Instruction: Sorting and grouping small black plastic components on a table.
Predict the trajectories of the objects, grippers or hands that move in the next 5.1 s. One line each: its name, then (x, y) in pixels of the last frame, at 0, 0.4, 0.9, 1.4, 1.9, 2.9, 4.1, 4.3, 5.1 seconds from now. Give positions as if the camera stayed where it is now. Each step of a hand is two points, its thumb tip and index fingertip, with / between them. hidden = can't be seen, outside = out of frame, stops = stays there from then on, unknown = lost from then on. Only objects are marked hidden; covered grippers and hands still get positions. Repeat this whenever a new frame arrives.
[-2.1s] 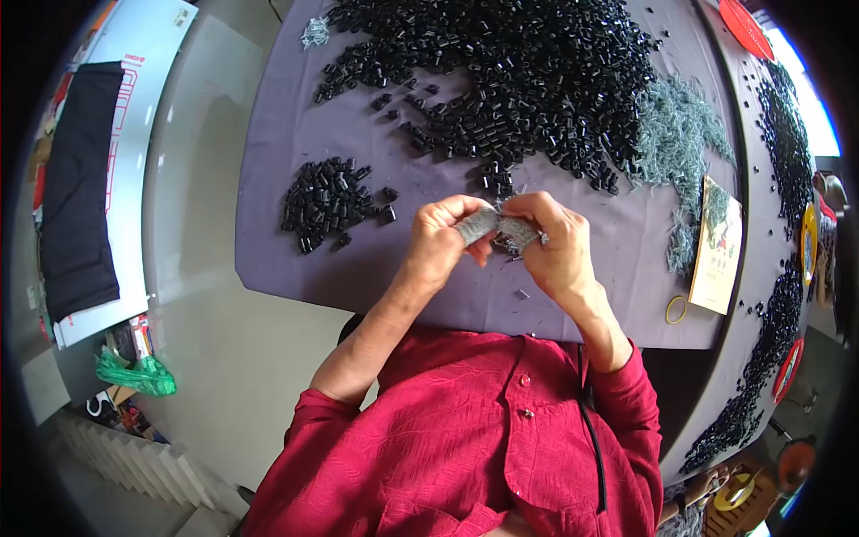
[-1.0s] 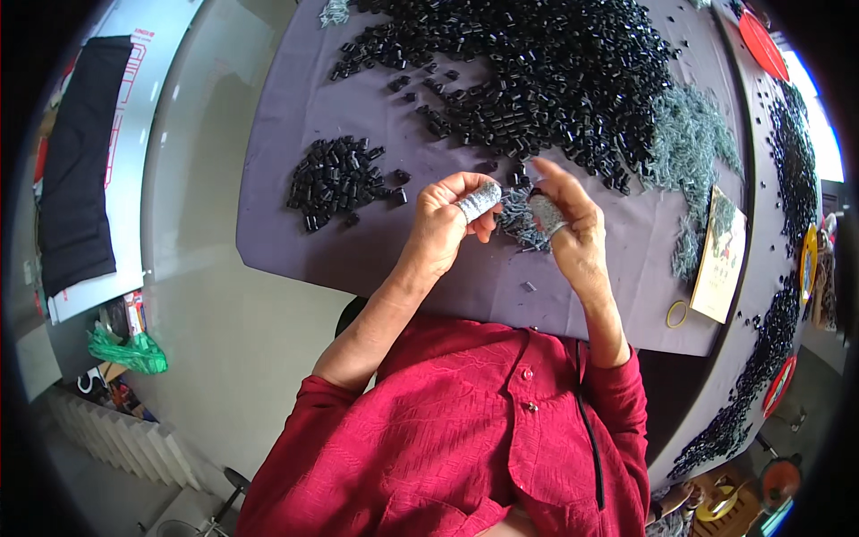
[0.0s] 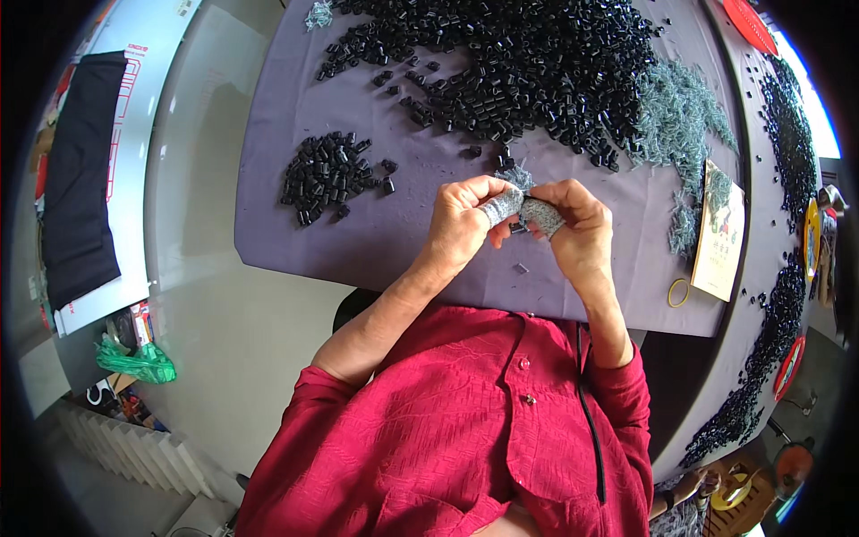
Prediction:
small black plastic component: (525, 195) (552, 223) hidden hidden hidden hidden hidden hidden hidden
left hand: (511, 194)/(518, 195) (542, 229)/(554, 225) (563, 247)/(566, 244) (556, 246)/(558, 252) (560, 243)/(564, 248) (568, 246)/(578, 232) (367, 116)/(365, 110) (382, 75)/(381, 67) (372, 58)/(379, 47)
right hand: (540, 221)/(530, 195) (568, 248)/(561, 221) (576, 267)/(577, 236) (569, 267)/(570, 256) (579, 259)/(575, 249) (590, 261)/(582, 241) (592, 229)/(588, 213) (610, 228)/(606, 206) (602, 225)/(598, 201)

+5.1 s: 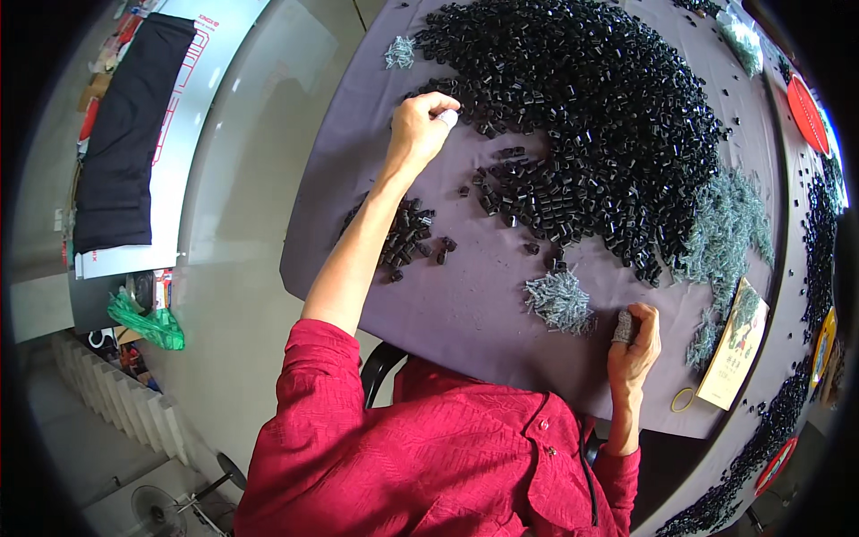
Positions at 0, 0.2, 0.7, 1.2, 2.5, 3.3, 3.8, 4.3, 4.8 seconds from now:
small black plastic component: hidden hidden hidden hidden hidden hidden hidden (574, 290) (579, 337)
left hand: (448, 116)/(456, 105) (445, 116)/(456, 104) (544, 137)/(544, 125) (480, 130)/(482, 122) (456, 177)/(450, 156) (473, 138)/(478, 126) (489, 118)/(485, 114) (564, 289)/(571, 283) (572, 336)/(576, 330)
right hand: (630, 330)/(633, 309) (629, 331)/(632, 305) (626, 331)/(629, 304) (625, 331)/(627, 303) (623, 325)/(624, 298) (625, 326)/(625, 299) (623, 328)/(623, 300) (605, 343)/(607, 320) (587, 356)/(589, 341)

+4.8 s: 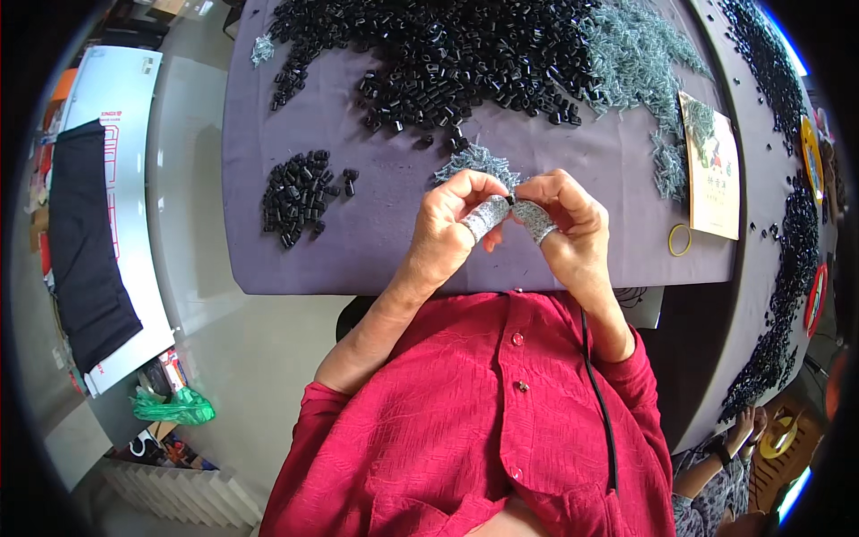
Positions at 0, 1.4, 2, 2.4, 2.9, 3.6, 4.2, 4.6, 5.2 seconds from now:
small black plastic component: hidden hidden (467, 134) (499, 164) (504, 181) hidden hidden hidden hidden
left hand: (502, 202)/(504, 195) (434, 197)/(440, 186) (437, 185)/(440, 176) (458, 176)/(461, 167) (483, 186)/(488, 177) (512, 225)/(517, 212) (521, 231)/(522, 228) (515, 237)/(520, 232) (383, 192)/(381, 185)
right hand: (533, 218)/(520, 197) (487, 147)/(469, 139) (494, 143)/(468, 126) (512, 176)/(490, 155) (520, 194)/(506, 174) (535, 241)/(522, 215) (548, 249)/(537, 233) (542, 246)/(540, 240) (554, 196)/(532, 173)

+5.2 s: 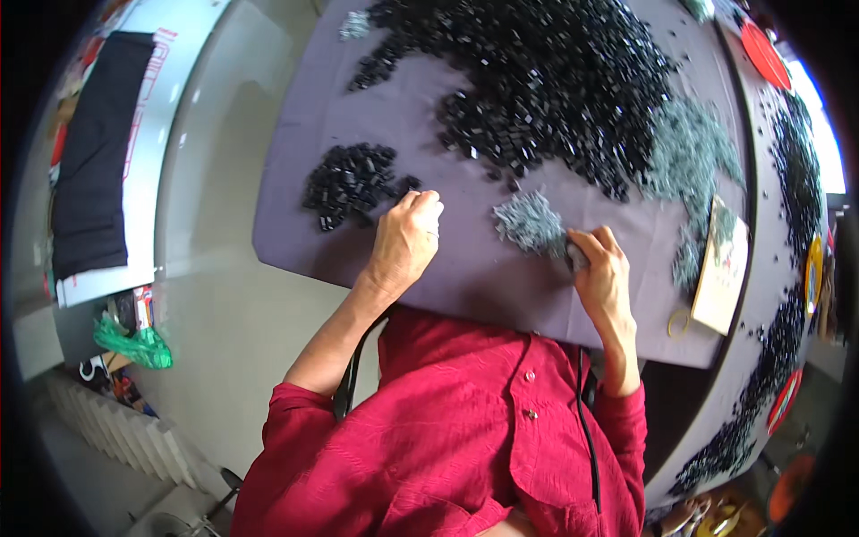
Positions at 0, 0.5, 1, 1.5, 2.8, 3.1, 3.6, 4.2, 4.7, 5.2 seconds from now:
left hand: (438, 210)/(437, 201) (414, 170)/(411, 163) (383, 66)/(371, 61) (466, 93)/(470, 83) (389, 71)/(383, 57) (422, 93)/(424, 80) (405, 85)/(408, 78) (419, 61)/(416, 54) (389, 66)/(398, 54) (423, 63)/(424, 58)
right hand: (585, 259)/(573, 234) (594, 259)/(585, 240) (587, 257)/(587, 246) stops

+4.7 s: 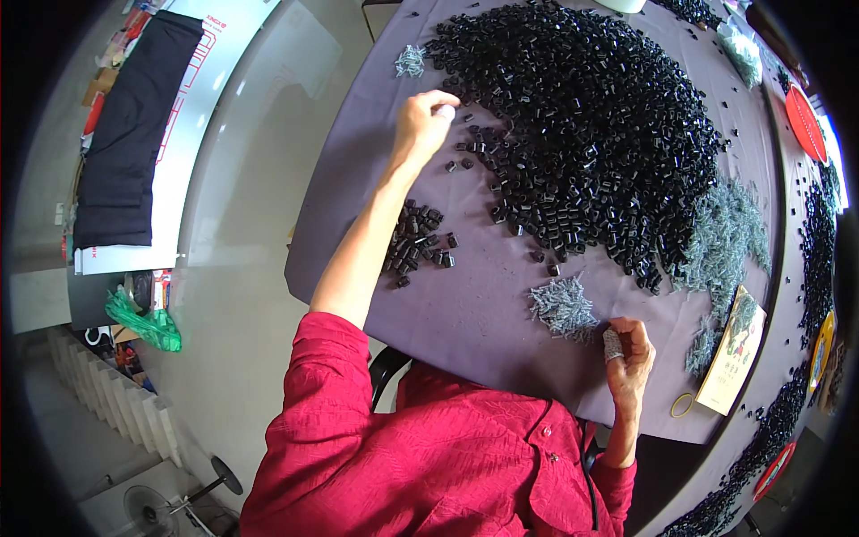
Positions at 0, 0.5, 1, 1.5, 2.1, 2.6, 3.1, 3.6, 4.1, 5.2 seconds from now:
left hand: (445, 112)/(456, 101) (481, 116)/(482, 110) (500, 116)/(494, 112) (512, 165)/(533, 165) (591, 334)/(603, 331) (596, 338)/(605, 340) (593, 341)/(599, 340) (587, 352)/(589, 350) (590, 353)/(592, 348) (588, 340)/(589, 334)
right hand: (615, 347)/(614, 331) (616, 347)/(613, 332) (612, 344)/(611, 331) (611, 342)/(616, 325) (607, 342)/(613, 326) (607, 346)/(604, 338) (605, 350)/(603, 339) (600, 360)/(599, 351) (596, 357)/(592, 354) (587, 358)/(592, 346)

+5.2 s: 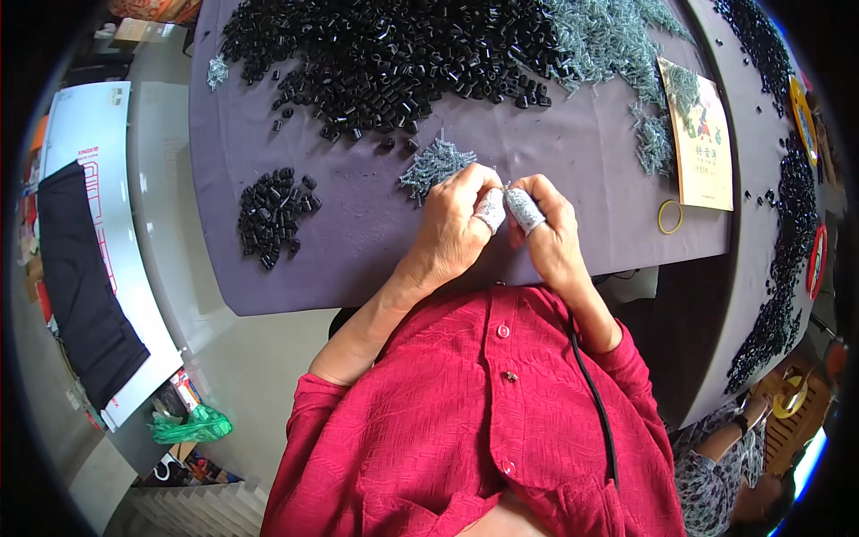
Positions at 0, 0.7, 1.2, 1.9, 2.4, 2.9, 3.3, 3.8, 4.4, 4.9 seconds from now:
left hand: (495, 194)/(493, 186) (505, 200)/(509, 193) (493, 196)/(494, 197) (491, 208)/(493, 198) (493, 211)/(490, 202) (496, 212)/(497, 201) (482, 204)/(484, 196) (491, 204)/(497, 192) (494, 217)/(494, 180) (487, 236)/(489, 205)
right hand: (514, 213)/(511, 198) (528, 215)/(523, 191) (509, 209)/(506, 201) (522, 224)/(504, 198) (531, 235)/(506, 204) (526, 206)/(528, 192) (519, 207)/(511, 186) (513, 200)/(510, 198) (520, 201)/(516, 196) (527, 240)/(508, 224)

